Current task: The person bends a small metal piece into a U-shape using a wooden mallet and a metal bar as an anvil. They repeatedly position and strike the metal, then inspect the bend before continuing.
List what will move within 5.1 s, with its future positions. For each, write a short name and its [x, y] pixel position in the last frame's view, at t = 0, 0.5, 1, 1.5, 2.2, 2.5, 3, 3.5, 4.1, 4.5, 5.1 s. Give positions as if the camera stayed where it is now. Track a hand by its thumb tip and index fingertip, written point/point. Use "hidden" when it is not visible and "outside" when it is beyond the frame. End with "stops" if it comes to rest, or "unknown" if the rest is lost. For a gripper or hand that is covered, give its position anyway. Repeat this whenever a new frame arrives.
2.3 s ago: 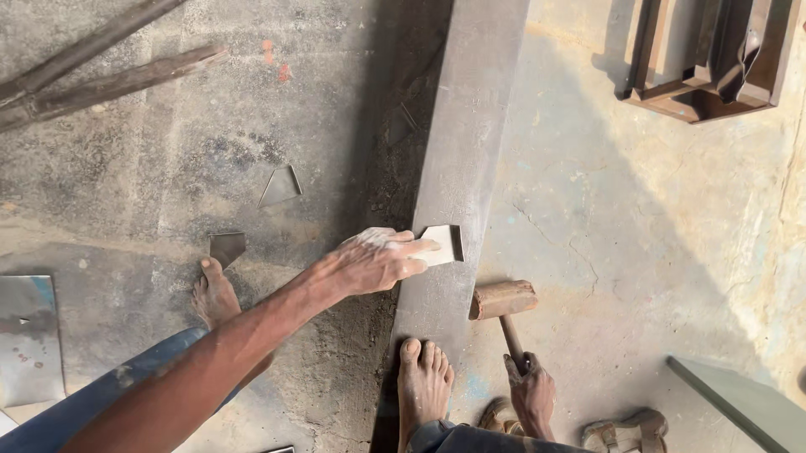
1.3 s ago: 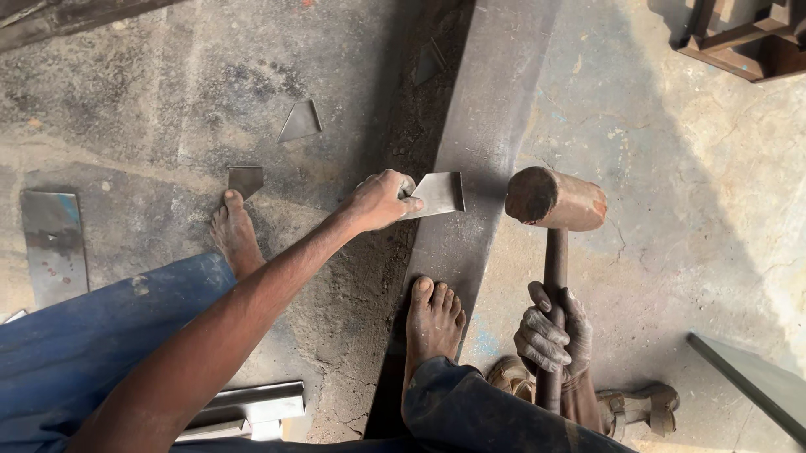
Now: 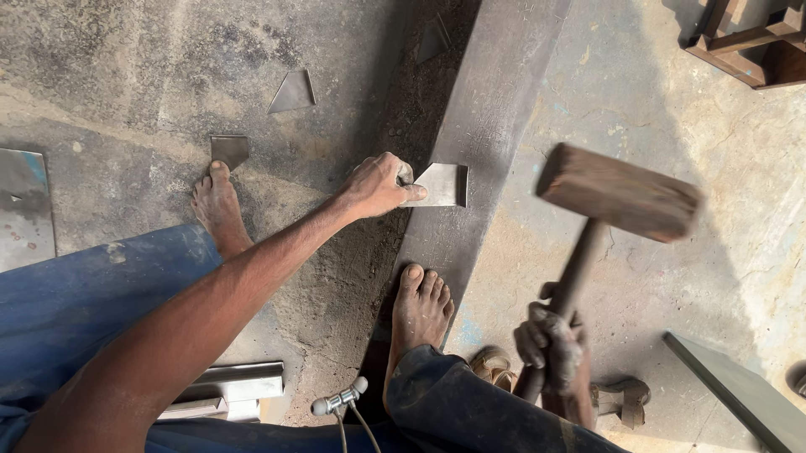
small bent sheet-metal piece: [440, 185] [440, 194] [433, 197] [430, 194] [417, 177] [420, 180] [420, 182] [434, 181] [424, 175] [362, 152] [420, 175]
wooden mallet: [609, 208] [681, 226] [702, 238] [703, 244] [577, 215] [504, 208] [524, 194] [521, 208] [604, 207] [586, 206] [584, 210]
left hand: [420, 194]/[402, 196] [420, 198]/[400, 196] [422, 206]/[396, 206] [422, 204]/[397, 206] [417, 185]/[380, 189] [421, 188]/[392, 184] [428, 194]/[403, 190] [422, 192]/[407, 177] [411, 187]/[391, 183] [365, 163]/[347, 163] [413, 185]/[399, 167]
right hand: [546, 317]/[540, 294] [575, 315]/[573, 301] [571, 315]/[575, 310] [568, 317]/[561, 322] [529, 316]/[529, 304] [501, 308]/[500, 294] [504, 308]/[501, 292] [500, 315]/[498, 299] [540, 313]/[542, 310] [538, 304]/[537, 305] [529, 314]/[530, 306]

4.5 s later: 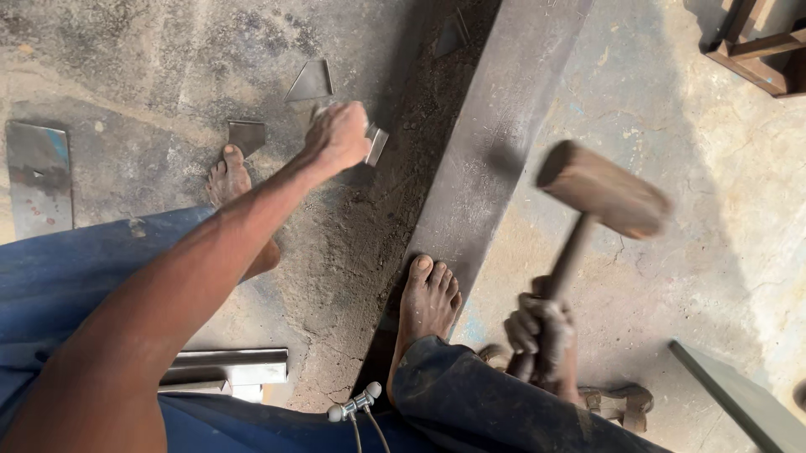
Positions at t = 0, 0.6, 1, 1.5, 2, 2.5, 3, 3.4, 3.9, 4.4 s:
small bent sheet-metal piece: [374, 145] [430, 170] [447, 190] [447, 190] [447, 188] [445, 189] [455, 180] [455, 178] [447, 175] [452, 172]
wooden mallet: [597, 205] [594, 210] [768, 208] [744, 225] [610, 220] [661, 240] [719, 244] [793, 317] [800, 268] outside
left hand: [376, 155]/[359, 155] [423, 179]/[410, 161] [437, 198]/[415, 197] [438, 197]/[410, 195] [430, 193]/[416, 187] [438, 197]/[416, 193] [439, 191]/[422, 183] [446, 193]/[426, 186] [440, 188]/[418, 180] [447, 186]/[426, 178]
right hand: [544, 301]/[543, 303] [534, 312]/[536, 304] [591, 311]/[589, 309] [590, 317]/[589, 323] [538, 308]/[546, 304] [553, 326]/[558, 318] [574, 309]/[572, 308] [665, 310]/[666, 309] [638, 289]/[644, 291] [664, 312]/[714, 287]

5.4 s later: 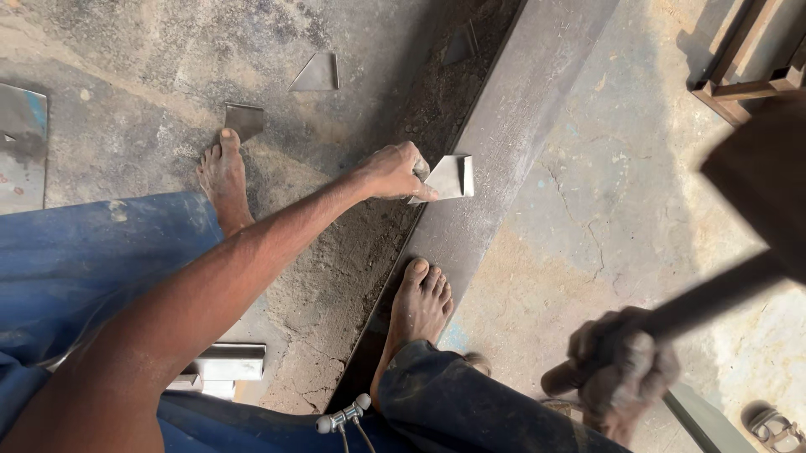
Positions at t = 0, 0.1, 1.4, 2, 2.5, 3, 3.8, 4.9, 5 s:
wooden mallet: [778, 220] [785, 351] [799, 401] [625, 230] [569, 247] [776, 420] [528, 220] [506, 175] [528, 155]
left hand: [429, 200]/[421, 184] [429, 200]/[420, 185] [430, 199]/[417, 188] [436, 188]/[421, 181] [435, 183]/[425, 172] [434, 183]/[416, 186] [445, 183]/[427, 183] stops
right hand: [631, 340]/[608, 333] [664, 363]/[642, 339] [753, 376]/[702, 349] [555, 313]/[535, 326] [512, 317]/[509, 335] [688, 404]/[639, 364] [517, 298]/[514, 320] [521, 251]/[517, 275] [514, 257]/[517, 285]

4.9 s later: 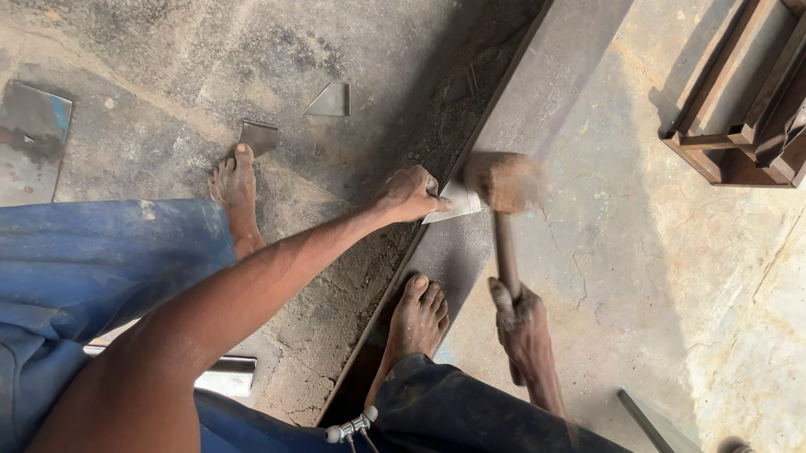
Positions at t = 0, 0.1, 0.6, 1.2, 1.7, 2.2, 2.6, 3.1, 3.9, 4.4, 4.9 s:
small bent sheet-metal piece: [457, 201] [456, 198] [453, 198] [450, 198] [425, 173] [467, 195] [479, 209] [488, 212] [483, 224] [419, 218] [454, 209]
wooden mallet: [504, 198] [523, 181] [539, 182] [524, 252] [517, 249] stops
left hand: [445, 207]/[427, 205] [445, 205]/[426, 205] [439, 206]/[421, 207] [454, 204]/[435, 169] [437, 169]/[432, 162] [469, 197]/[471, 181] [483, 208]/[477, 198] [497, 233]/[485, 204] [464, 201]/[465, 185] [403, 209]/[399, 195] [437, 210]/[432, 205]
right hand: [514, 271]/[509, 295] [506, 278]/[509, 306] [512, 286]/[506, 303] [504, 323]/[505, 332] [503, 252]/[509, 238] [488, 215]/[494, 195] [519, 223]/[516, 209] [521, 238]/[524, 226] [511, 233]/[510, 228] [464, 227]/[466, 210] [468, 235]/[478, 222]

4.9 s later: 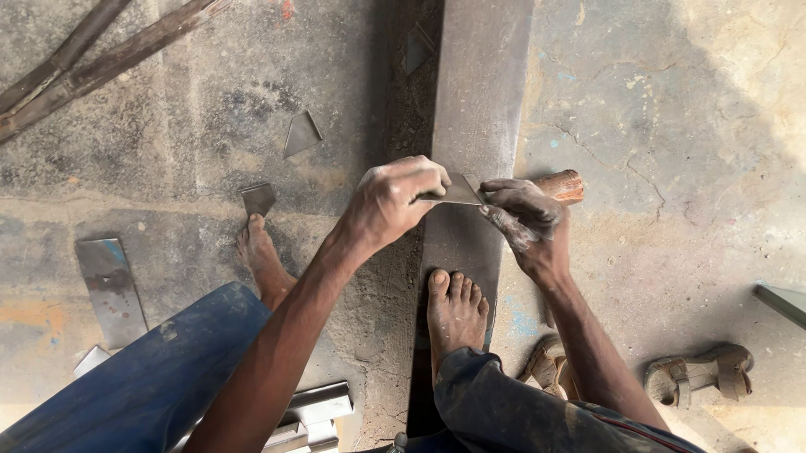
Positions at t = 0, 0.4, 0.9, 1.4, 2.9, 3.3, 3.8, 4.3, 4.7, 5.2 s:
small bent sheet-metal piece: [460, 190] [512, 195] [515, 198] [523, 198] [537, 228] [511, 216] [481, 225] [470, 220] [444, 205] [433, 192]
left hand: [444, 197]/[436, 194] [475, 226]/[459, 235] [477, 235]/[461, 241] [488, 230]/[470, 236] [501, 239]/[490, 239] [497, 216]/[485, 212] [472, 216]/[459, 206] [460, 215]/[428, 199] [437, 201]/[406, 177] [423, 189]/[390, 181]
right hand: [483, 211]/[489, 192] [545, 224]/[559, 217] [546, 225]/[563, 220] [549, 226]/[565, 221] [555, 272]/[615, 182] [538, 222]/[532, 212] [500, 223]/[494, 221] [485, 217]/[480, 217] [463, 201]/[457, 207] [450, 188]/[443, 190]

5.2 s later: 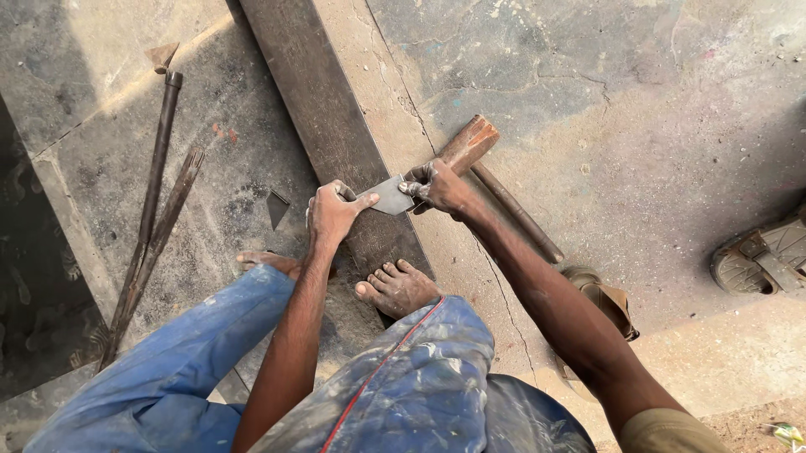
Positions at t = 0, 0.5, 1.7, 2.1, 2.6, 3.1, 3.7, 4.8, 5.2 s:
small bent sheet-metal piece: [390, 196] [396, 200] [416, 208] [417, 205] [421, 202] [425, 201] [422, 204] [421, 211] [456, 192]
wooden mallet: [470, 154] [470, 154] [470, 154] [470, 154] [488, 157] [601, 181] [470, 160] [488, 208] [488, 208]
left hand: [377, 199]/[353, 205] [370, 173]/[353, 161] unknown
right hand: [401, 187]/[403, 191] [408, 188]/[410, 192] [427, 198]/[429, 200] [434, 194]/[434, 196] [495, 217]/[504, 220] [551, 229]/[546, 227] [512, 205]/[514, 217] [444, 218]/[431, 201] [482, 173]/[462, 154]

